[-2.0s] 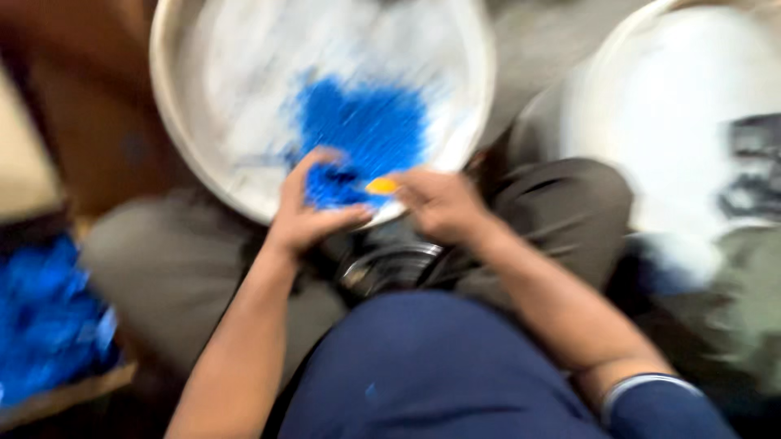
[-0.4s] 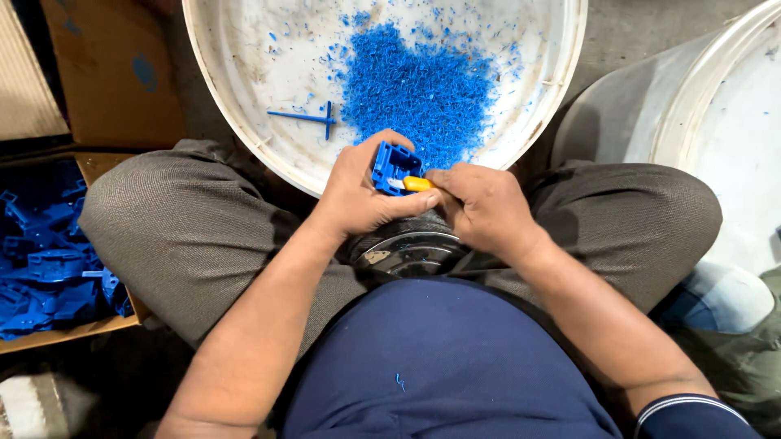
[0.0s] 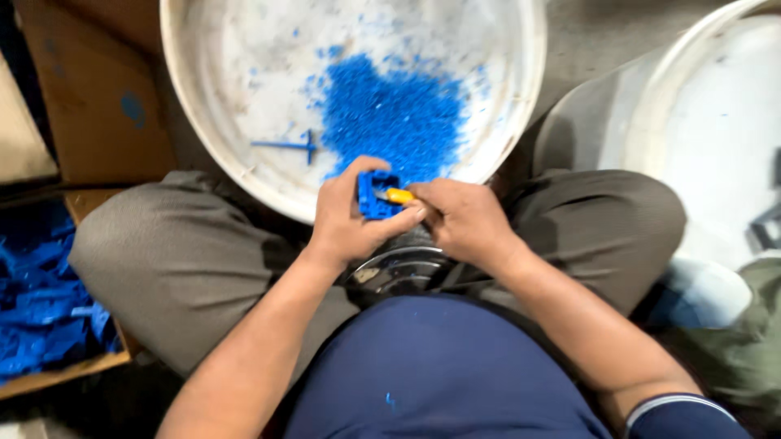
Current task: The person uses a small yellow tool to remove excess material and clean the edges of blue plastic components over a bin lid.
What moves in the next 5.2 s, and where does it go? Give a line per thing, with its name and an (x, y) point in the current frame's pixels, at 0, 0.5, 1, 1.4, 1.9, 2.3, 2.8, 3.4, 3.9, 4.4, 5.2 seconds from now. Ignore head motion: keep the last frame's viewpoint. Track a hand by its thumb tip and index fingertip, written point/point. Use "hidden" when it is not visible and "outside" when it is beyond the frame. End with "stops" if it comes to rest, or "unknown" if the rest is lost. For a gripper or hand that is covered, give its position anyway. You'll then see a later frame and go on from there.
yellow utility knife: (400, 196) (396, 175) (393, 157) (409, 156) (434, 147) outside hidden (505, 88) (472, 115) (423, 167) (402, 191)
blue plastic housing: (378, 195) (354, 178) (334, 163) (350, 176) (364, 180) (369, 187) (358, 184) (353, 185) (352, 181) (340, 167) (371, 182)
left hand: (417, 211)/(387, 175) (430, 136)/(399, 109) (389, 155)/(363, 123) (389, 195)/(357, 162) (407, 207)/(366, 161) (412, 214)/(371, 165) (403, 208)/(361, 165) (398, 206)/(356, 169) (392, 199)/(356, 159) (383, 204)/(356, 149) (411, 214)/(384, 164)
right hand: (421, 210)/(409, 191) (398, 180)/(392, 183) (393, 170)/(396, 169) (405, 168)/(406, 171) (427, 161)/(421, 158) outside unknown

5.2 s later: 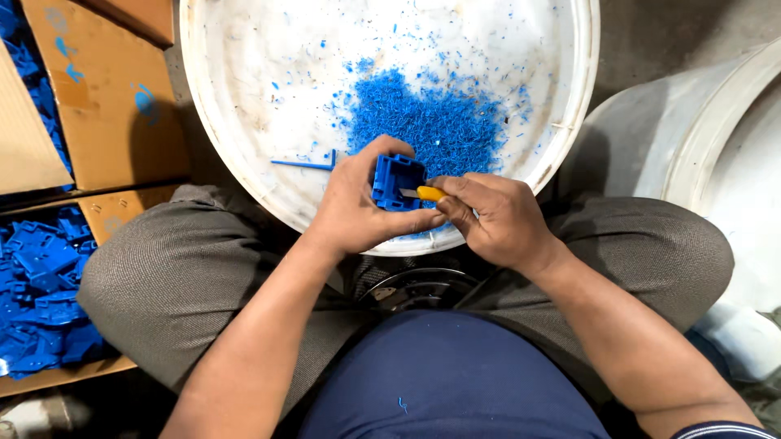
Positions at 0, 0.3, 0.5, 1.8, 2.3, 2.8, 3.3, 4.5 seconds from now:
blue plastic housing: (398, 183) (398, 183) (398, 182) (396, 183) (396, 183) (395, 183) (398, 181) (393, 210)
left hand: (439, 219)/(412, 164) (438, 218)/(414, 166) (436, 218)/(415, 167) (434, 217)/(414, 169) (432, 218)/(414, 166) (433, 212)/(410, 164) (420, 195)/(405, 153) (432, 227)/(395, 179)
right hand: (436, 202)/(434, 183) (438, 199)/(434, 181) (437, 200)/(433, 182) (436, 200)/(431, 183) (436, 199)/(430, 183) (432, 201)/(427, 182) (442, 188)/(441, 187) (432, 214)/(418, 188)

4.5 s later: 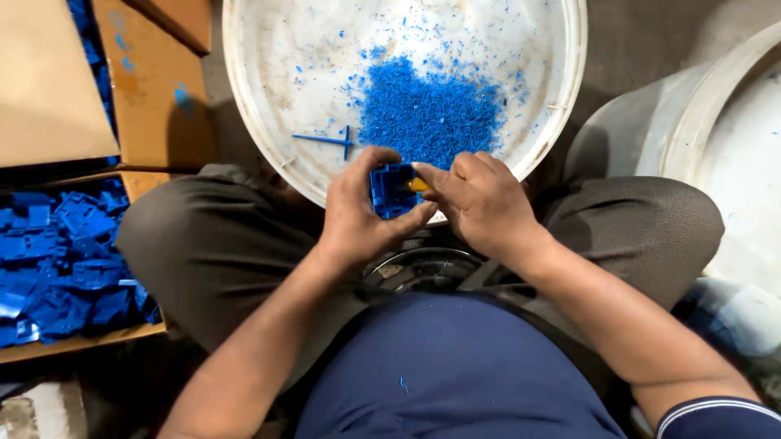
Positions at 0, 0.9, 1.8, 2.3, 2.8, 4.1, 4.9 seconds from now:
yellow utility knife: (420, 184) (439, 230) (445, 224) (443, 228) (443, 228) (437, 236) (436, 232)
blue plastic housing: (394, 190) (425, 240) (417, 225) stops
left hand: (430, 206)/(396, 161) (463, 256)/(430, 216) (453, 243)/(428, 211) (448, 243)/(428, 210) (451, 241)/(425, 207) (433, 257)/(430, 214) (440, 251)/(429, 210)
right hand: (431, 196)/(417, 170) (450, 233)/(454, 239) (453, 230)/(446, 217) (453, 236)/(446, 218) (455, 236)/(445, 218) (442, 244)/(443, 222) (447, 241)/(443, 226)

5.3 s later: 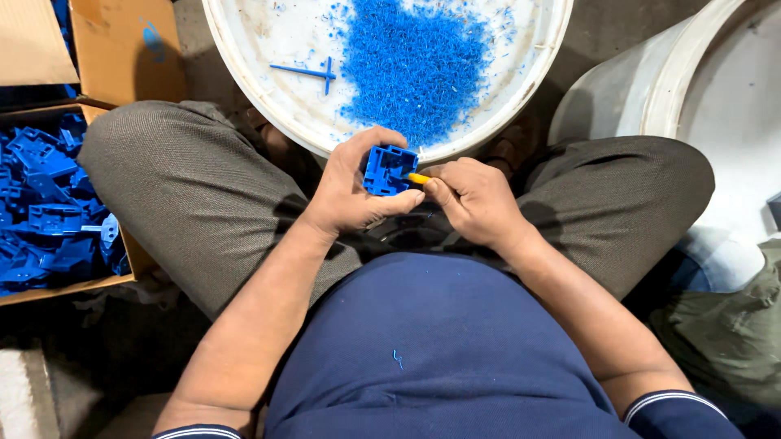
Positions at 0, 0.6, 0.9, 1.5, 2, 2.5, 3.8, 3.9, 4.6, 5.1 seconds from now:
yellow utility knife: (420, 179) (410, 194) (420, 147) (448, 130) (414, 170) (415, 183) (447, 110) (439, 117) (449, 107) (440, 111)
blue plastic housing: (389, 171) (391, 182) (376, 135) (360, 139) (381, 148) (373, 149) (361, 105) (387, 118) (394, 112) (388, 122)
left hand: (417, 199)/(405, 155) (410, 210)/(406, 163) (405, 176)/(388, 115) (384, 163)/(357, 102) (384, 167)/(381, 118) (392, 169)/(377, 119) (365, 81)/(365, 69) (384, 90)/(380, 78) (399, 99)/(402, 83) (371, 78)/(392, 81)
right hand: (426, 185)/(424, 177) (418, 199)/(433, 198) (430, 162)/(425, 140) (431, 139)/(421, 136) (396, 187)/(403, 125) (398, 189)/(398, 155) (410, 134)/(417, 106) (404, 138)/(410, 114) (421, 130)/(412, 126) (455, 122)/(440, 101)

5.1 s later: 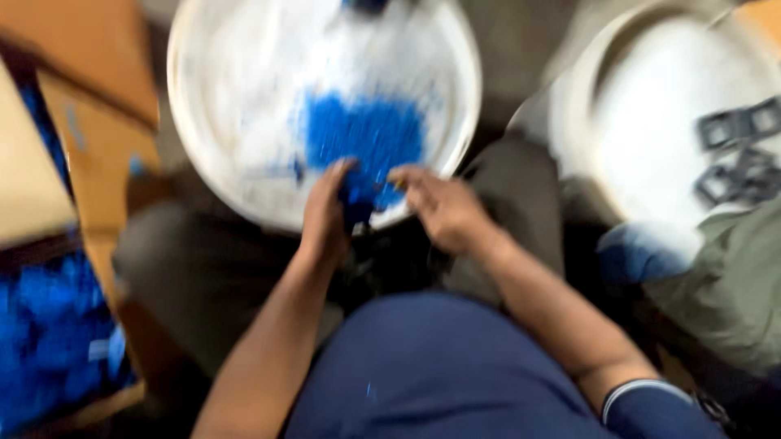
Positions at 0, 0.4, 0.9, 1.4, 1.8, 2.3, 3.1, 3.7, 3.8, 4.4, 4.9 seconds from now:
yellow utility knife: (398, 182) (403, 197) (403, 197) (405, 199) (405, 202) (407, 205) (398, 206) (403, 181) (405, 183) (386, 214) (391, 193)
blue plastic housing: (359, 195) (371, 204) (375, 202) (375, 204) (376, 211) (370, 207) (363, 196) (366, 195) (362, 200) (341, 222) (355, 203)
left hand: (339, 164)/(358, 163) (359, 171)/(375, 168) (365, 173)/(377, 174) (366, 178)/(378, 182) (368, 178)/(380, 185) (357, 172)/(371, 177) (369, 188)/(359, 165) (352, 168)/(366, 161) (348, 173)/(360, 164) (340, 184)/(338, 179) (331, 160)/(350, 192)
right hand: (411, 189)/(396, 174) (375, 215)/(401, 198) (376, 213)/(413, 202) (378, 211)/(413, 205) (379, 212)/(412, 210) (379, 219)/(411, 214) (376, 217)/(388, 204) (378, 196)/(384, 188) (377, 194)/(381, 190) (368, 232)/(362, 221) (368, 218)/(399, 198)

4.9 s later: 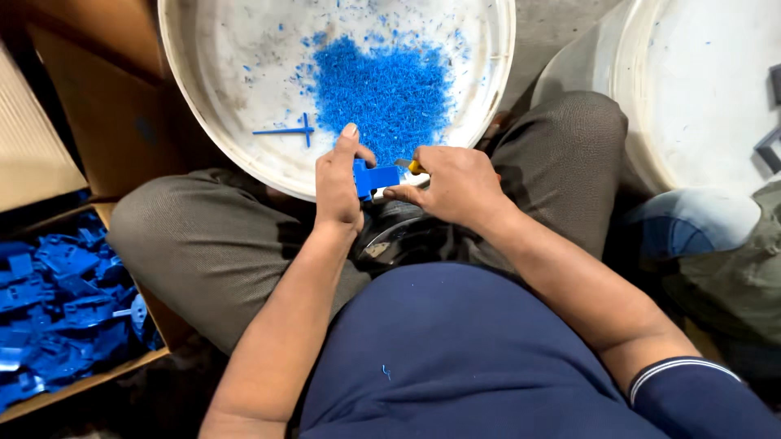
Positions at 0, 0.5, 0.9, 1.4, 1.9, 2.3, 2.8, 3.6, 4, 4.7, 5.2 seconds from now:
yellow utility knife: (414, 166) (422, 168) (443, 172) (432, 161) (457, 136) (442, 123) (421, 83) (430, 134) (420, 130) (413, 135) (409, 138)
blue plastic housing: (373, 178) (383, 177) (329, 151) hidden hidden hidden hidden hidden hidden hidden hidden
blue plastic housing: outside outside outside outside outside outside (386, 139) (390, 169) (377, 143) (380, 149) (383, 154)
left hand: (346, 129)/(368, 164) (359, 127)/(376, 163) (295, 119)/(310, 131) outside (353, 30)/outside outside (388, 157)/(376, 144) (395, 168)/(397, 143) (373, 136)/(379, 123) (363, 95)/(373, 100) (374, 105)/(376, 102)
right hand: (389, 196)/(423, 171) (395, 192)/(429, 177) (427, 179)/(442, 172) (425, 180)/(417, 151) (464, 145)/(455, 135) (442, 143)/(435, 123) (406, 110)/(403, 92) (405, 160)/(409, 143) (418, 121)/(402, 100) (378, 186)/(400, 132) (376, 194)/(408, 141)

